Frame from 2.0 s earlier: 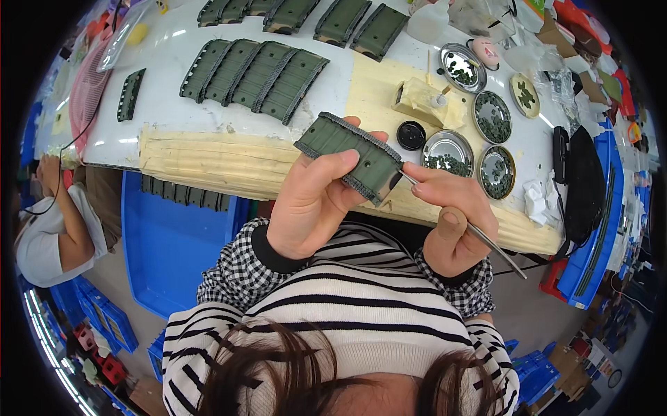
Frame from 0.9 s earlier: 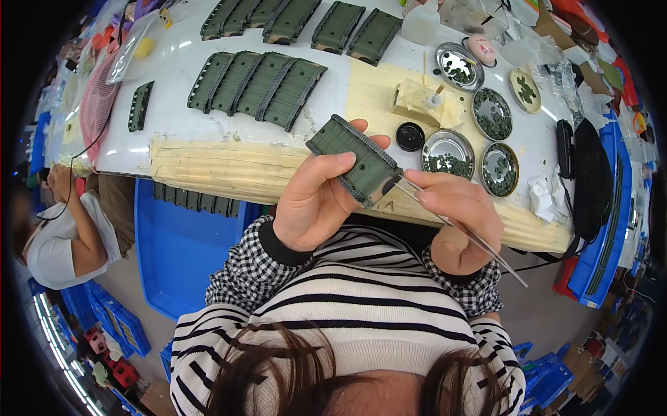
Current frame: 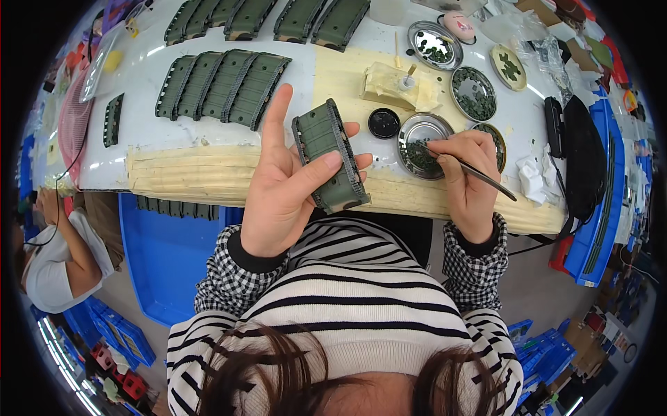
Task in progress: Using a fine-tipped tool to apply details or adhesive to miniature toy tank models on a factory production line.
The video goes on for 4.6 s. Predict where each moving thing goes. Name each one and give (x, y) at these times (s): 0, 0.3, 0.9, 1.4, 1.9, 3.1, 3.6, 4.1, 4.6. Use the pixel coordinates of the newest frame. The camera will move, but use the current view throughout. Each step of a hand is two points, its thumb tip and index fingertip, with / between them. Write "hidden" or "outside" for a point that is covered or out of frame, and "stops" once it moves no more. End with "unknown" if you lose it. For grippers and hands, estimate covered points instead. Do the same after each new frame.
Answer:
green camouflage toy tank hull: (330, 156) (334, 162) (372, 195) (362, 172) (364, 173) (323, 136) (332, 136) stops
metal tweezers: (471, 172) (470, 168) (449, 180) (446, 204) (440, 209) (466, 175) (431, 213) (423, 222) (425, 224)
left hand: (332, 155)/(322, 96) (326, 148)/(344, 135) (349, 141)/(366, 181) (342, 139)/(364, 165) (340, 142)/(362, 167) (307, 145)/(304, 90) (312, 140)/(311, 89) stops
right hand: (436, 155)/(436, 148) (444, 151)/(436, 145) (412, 179)/(394, 166) (396, 193)/(388, 167) (385, 198)/(383, 169) (428, 149)/(416, 145) (382, 197)/(374, 179) (375, 207)/(370, 183) (376, 206)/(372, 185)

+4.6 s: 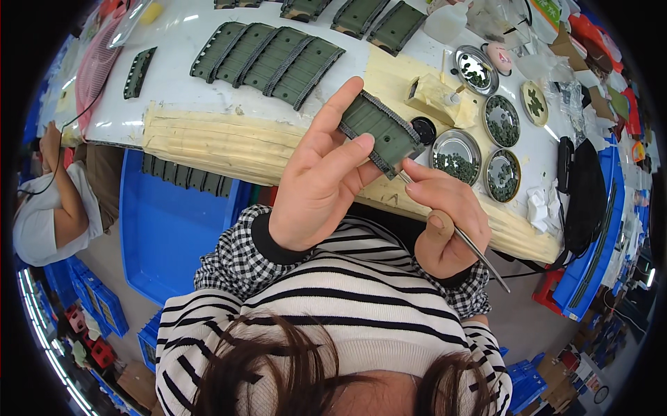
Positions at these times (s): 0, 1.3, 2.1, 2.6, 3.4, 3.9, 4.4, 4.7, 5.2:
green camouflage toy tank hull: (381, 132) (348, 58) (387, 104) (387, 114) (387, 113) (388, 121) (396, 100) (381, 80) (389, 85)
metal tweezers: (455, 229) (501, 234) (518, 239) (516, 228) (513, 223) (501, 230) (536, 235) (519, 231) (501, 202)
left hand: (365, 135)/(365, 85) (297, 39)/(342, 37) (338, 80)/(346, 49) (364, 109)/(343, 47) (367, 109)/(341, 48) (359, 109)/(344, 59) (335, 66)/(367, 52) (326, 50)/(377, 61) (337, 56)/(392, 59)
right hand: (411, 205)/(413, 185) (493, 221)/(479, 172) (475, 211)/(488, 174) (484, 199)/(480, 170) (479, 192)/(475, 163) (466, 194)/(461, 173) (540, 261)/(517, 176) (514, 241)/(502, 171) (462, 174)/(476, 154)

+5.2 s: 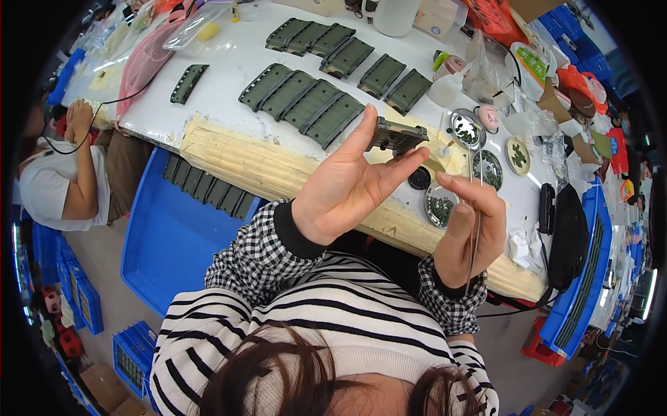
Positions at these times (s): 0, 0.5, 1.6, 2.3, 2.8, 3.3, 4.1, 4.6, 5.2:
green camouflage toy tank hull: (397, 136) (394, 243) (367, 191) (384, 205) (376, 189) (372, 190) (385, 193) (386, 193) (386, 199)
metal tweezers: (475, 218) (465, 254) (491, 169) (410, 256) (399, 254) (396, 255) (419, 231) (419, 231) (414, 248)
left hand: (364, 111)/(401, 117) (382, 203)/(425, 208) (364, 173)/(378, 172) (391, 195)/(397, 207) (383, 185)/(390, 190) (382, 186)/(388, 192) (382, 208)/(365, 134) (383, 207)/(368, 134) (383, 212)/(365, 138)
right hand: (445, 199)/(456, 185) (414, 255)/(455, 247) (487, 170)/(494, 168) (403, 214)/(411, 200) (397, 205)/(407, 185) (394, 204)/(402, 189) (419, 188)/(424, 175) (418, 184)/(423, 173) (414, 202)/(416, 178)

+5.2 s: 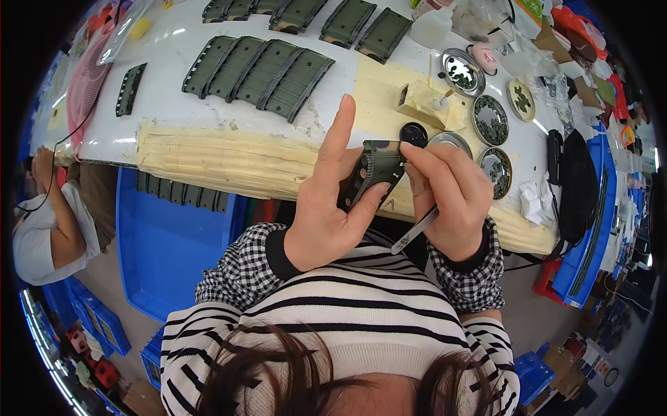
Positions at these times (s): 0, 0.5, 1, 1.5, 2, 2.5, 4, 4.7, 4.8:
green camouflage toy tank hull: (375, 174) (376, 175) (370, 179) (391, 181) (380, 180) (383, 178) (384, 166) (375, 168) (372, 168)
metal tweezers: (417, 229) (512, 194) (500, 197) (427, 265) (449, 246) (415, 236) (428, 232) (458, 223) (454, 225)
left hand: (374, 187)/(335, 103) (385, 181)/(371, 111) (382, 180)/(363, 114) (405, 188)/(405, 193) (382, 179)/(391, 130) (378, 193)/(396, 130) (372, 182)/(396, 127) (378, 174)/(381, 119) (376, 172)/(377, 118)
right hand: (410, 170)/(409, 143) (503, 184)/(506, 174) (497, 173)/(503, 171) (425, 213)/(424, 193) (421, 181)/(434, 171) (415, 179)/(417, 151) (400, 168)/(408, 147) (410, 178)/(435, 141) (405, 179)/(430, 142)

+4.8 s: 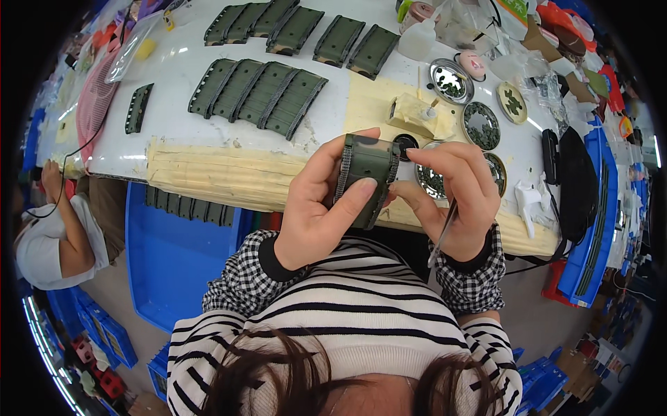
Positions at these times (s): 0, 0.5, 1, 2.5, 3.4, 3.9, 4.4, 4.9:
green camouflage toy tank hull: (366, 179) (367, 182) (359, 180) (367, 190) (362, 188) (360, 188) (356, 185) (375, 161)
metal tweezers: (445, 229) (439, 242) (487, 160) (502, 165) (493, 196) (490, 192) (500, 163) (466, 153)
needle glue applicator with wooden handle: (434, 104) (434, 104) (434, 104) (455, 115) (433, 150) (421, 149) (450, 112) (431, 105)
left hand: (369, 182)/(370, 132) (371, 193)/(370, 139) (351, 163)/(370, 130) (342, 155)/(386, 142) (379, 197)/(390, 148) (377, 198)/(389, 148) (373, 196)/(387, 150) (349, 181)/(370, 142)
right hand: (398, 188)/(418, 152) (396, 195)/(409, 155) (456, 129)/(462, 108) (467, 114)/(465, 109) (446, 147)/(435, 135) (439, 145)/(431, 136) (471, 111)/(466, 104) (453, 119)/(453, 95)

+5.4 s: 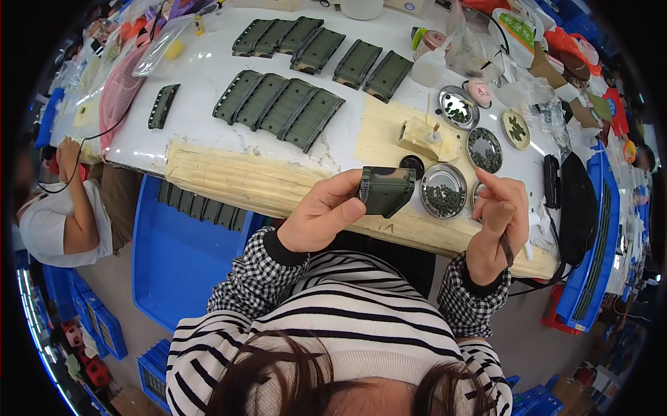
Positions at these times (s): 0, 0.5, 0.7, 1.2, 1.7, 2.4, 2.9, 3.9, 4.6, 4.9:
green camouflage toy tank hull: (387, 190) (400, 208) (395, 215) (404, 225) (343, 194) (216, 97) stops
metal tweezers: (504, 241) (443, 295) (429, 292) (485, 303) (487, 268) (471, 265) (411, 257) (410, 271) (411, 269) (418, 259)
left hand: (360, 205)/(388, 172) (383, 224)/(402, 193) (388, 233)/(405, 198) (378, 232)/(405, 206) (336, 192)/(349, 155) (199, 88)/(189, 77) (416, 256)/(427, 265) (414, 251)/(424, 276) (414, 250)/(420, 275) (418, 256)/(432, 267)
right hand: (502, 194)/(482, 173) (407, 236)/(423, 211) (411, 235)/(417, 208) (448, 267)/(468, 223) (534, 310)/(465, 226) (448, 261)/(470, 233) (442, 291)/(468, 237) (462, 274)/(455, 249) (459, 274)/(453, 247) (463, 268)/(461, 244)

